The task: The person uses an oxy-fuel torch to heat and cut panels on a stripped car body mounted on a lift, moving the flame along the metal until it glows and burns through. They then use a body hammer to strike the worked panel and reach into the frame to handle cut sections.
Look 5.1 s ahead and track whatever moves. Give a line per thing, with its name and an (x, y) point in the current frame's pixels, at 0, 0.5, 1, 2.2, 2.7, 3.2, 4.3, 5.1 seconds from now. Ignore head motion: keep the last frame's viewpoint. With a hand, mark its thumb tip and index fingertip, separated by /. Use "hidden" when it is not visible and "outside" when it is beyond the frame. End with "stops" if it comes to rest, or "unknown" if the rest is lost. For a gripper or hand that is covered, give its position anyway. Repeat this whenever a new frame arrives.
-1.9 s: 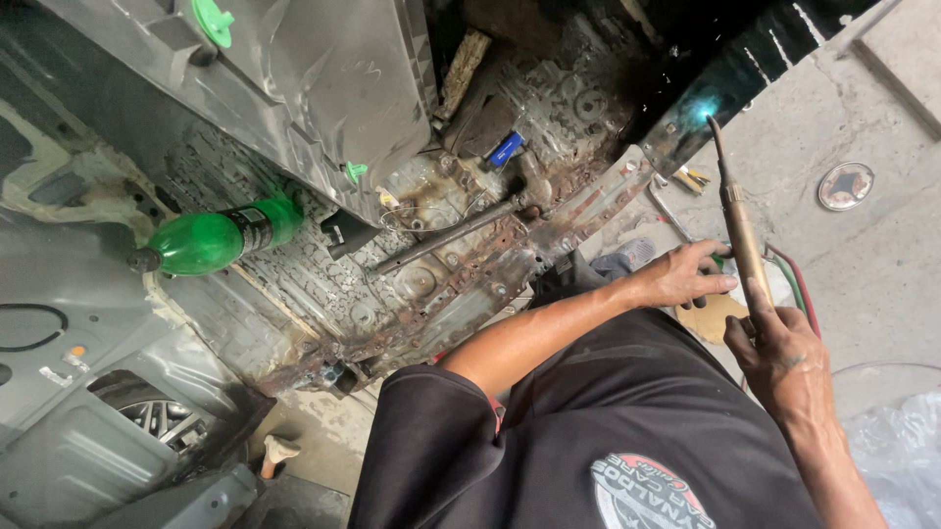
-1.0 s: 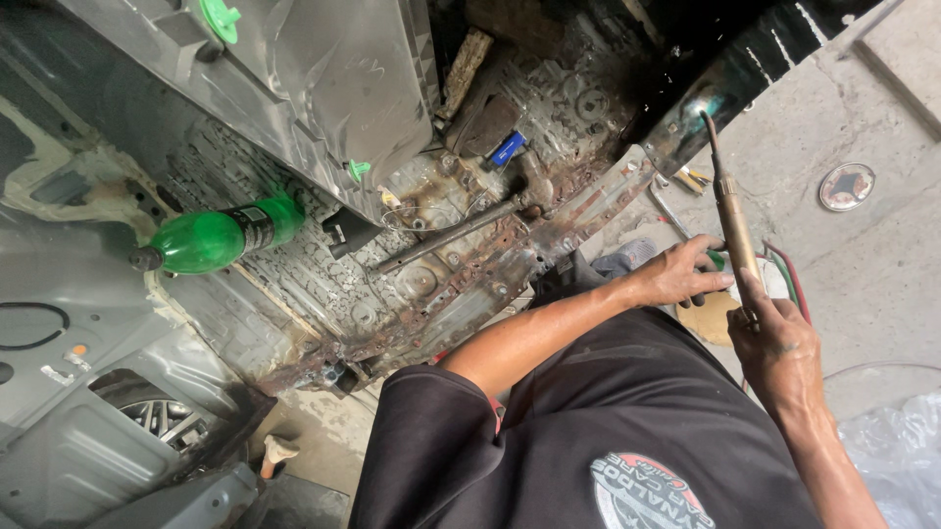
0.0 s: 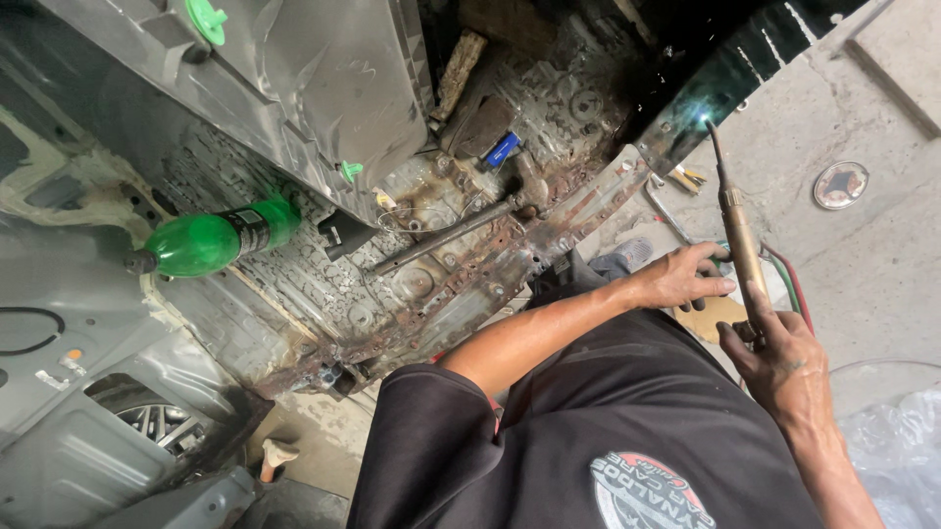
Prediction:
brass oxy-fuel torch: (741, 245) (749, 253) (737, 246) (733, 237) stops
left hand: (733, 286)/(729, 258) (737, 295)/(736, 266) (729, 287)/(726, 257) (729, 280)/(721, 247) (728, 276)/(718, 241) (724, 274)/(715, 243) (726, 277)/(718, 246) (726, 282)/(722, 251)
right hand: (727, 335)/(747, 284) (736, 342)/(753, 297) (724, 329)/(742, 282) (729, 320)/(740, 269) (733, 313)/(740, 264) (727, 312)/(736, 261) (728, 317)/(735, 267) (732, 317)/(739, 269)

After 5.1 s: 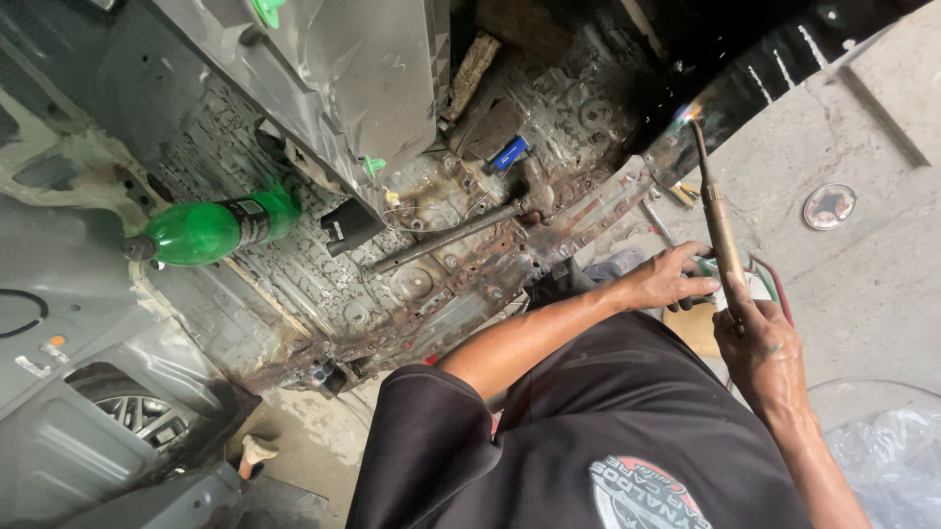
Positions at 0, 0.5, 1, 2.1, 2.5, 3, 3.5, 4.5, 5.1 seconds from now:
brass oxy-fuel torch: (722, 238) (727, 236) (726, 237) (736, 250) (750, 247) (751, 245) stops
left hand: (715, 286)/(711, 255) (724, 282)/(717, 254) (723, 278)/(717, 253) (732, 290)/(727, 270) (746, 291)/(739, 271) (746, 288)/(739, 267) (749, 284)/(741, 265) (755, 299)/(754, 280) (756, 296)/(751, 275)
right hand: (721, 319)/(728, 272) (729, 318)/(733, 271) (727, 318)/(731, 270) (737, 337)/(745, 288) (750, 337)/(758, 289) (749, 331)/(757, 286) (754, 331)/(761, 283) (760, 352)/(773, 301) (749, 344)/(768, 297)

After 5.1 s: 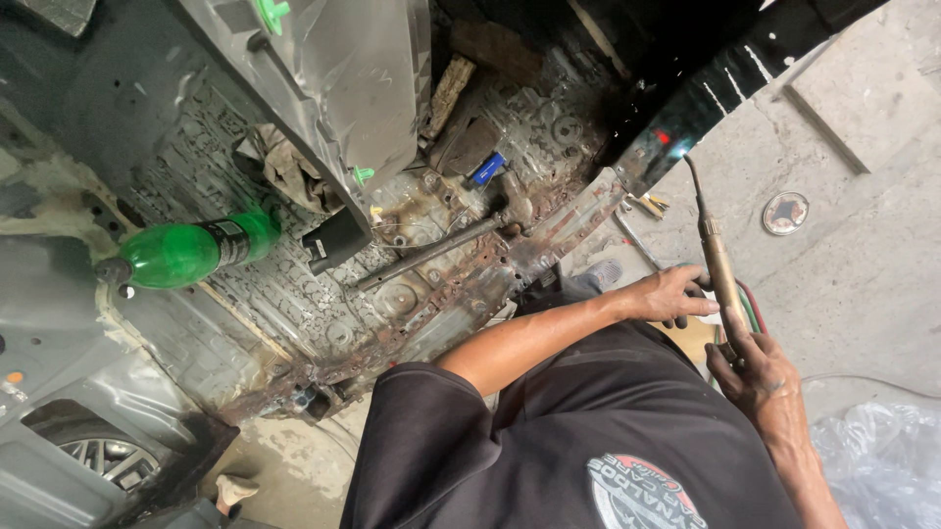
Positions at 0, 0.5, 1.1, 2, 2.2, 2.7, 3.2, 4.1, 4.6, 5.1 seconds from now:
brass oxy-fuel torch: (716, 260) (715, 257) (714, 253) (711, 240) (713, 239) (720, 244) (723, 241) (729, 247) (733, 253) (742, 251)
left hand: (716, 309)/(712, 290) (713, 303)/(706, 282) (716, 298)/(705, 273) (716, 289)/(704, 263) (719, 290)/(706, 263) (722, 290)/(709, 263) (723, 292)/(712, 265) (731, 289)/(723, 277) (747, 275)/(735, 282) (754, 275)/(745, 277)
right hand: (712, 355)/(727, 309) (711, 345)/(722, 301) (711, 337)/(721, 296) (707, 325)/(722, 283) (708, 325)/(724, 285) (713, 327)/(729, 285) (711, 332)/(729, 290) (716, 347)/(744, 303) (718, 359)/(755, 305) (735, 356)/(764, 302)

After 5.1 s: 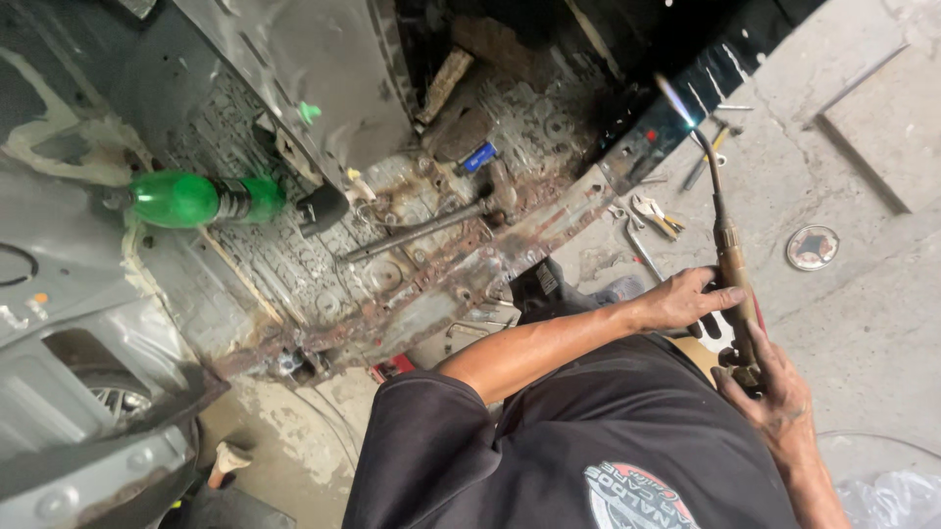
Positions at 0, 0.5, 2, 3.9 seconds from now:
brass oxy-fuel torch: (732, 267) (722, 286) (698, 276) (748, 188)
left hand: (743, 294)/(739, 297) (588, 343)/(586, 330) (773, 391)/(748, 386) unknown
right hand: (718, 375)/(750, 322) (735, 387)/(747, 339) (781, 319)/(744, 284) (763, 253)/(780, 218)

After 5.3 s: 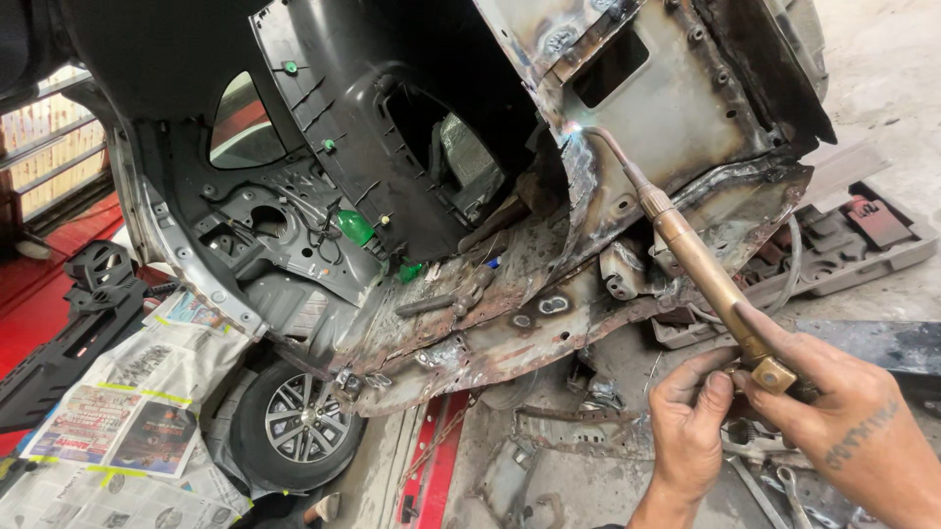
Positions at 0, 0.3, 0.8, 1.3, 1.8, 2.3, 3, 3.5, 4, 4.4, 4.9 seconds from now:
right hand: (745, 392)/(751, 310) (748, 397)/(751, 316) (742, 395)/(744, 314) (735, 389)/(745, 316) (740, 385)/(742, 315) (738, 388)/(737, 318) (738, 391)/(734, 322) (738, 396)/(736, 327) (738, 397)/(738, 327) (740, 395)/(740, 325) (745, 384)/(738, 312)

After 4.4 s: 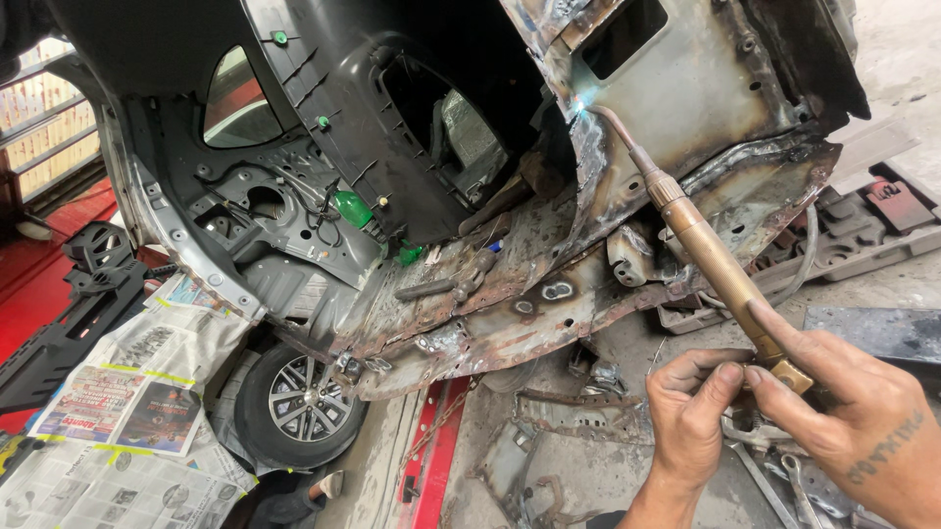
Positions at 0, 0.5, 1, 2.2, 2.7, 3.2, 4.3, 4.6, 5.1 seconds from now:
brass oxy-fuel torch: (700, 242) (708, 227) (708, 230) (709, 230) (709, 225) (706, 238) (704, 240) (704, 240) (706, 232)
right hand: (755, 387)/(757, 314) (761, 375)/(756, 299) (761, 374)/(757, 300) (763, 374)/(759, 301) (761, 369)/(760, 294) (760, 379)/(756, 306) stops

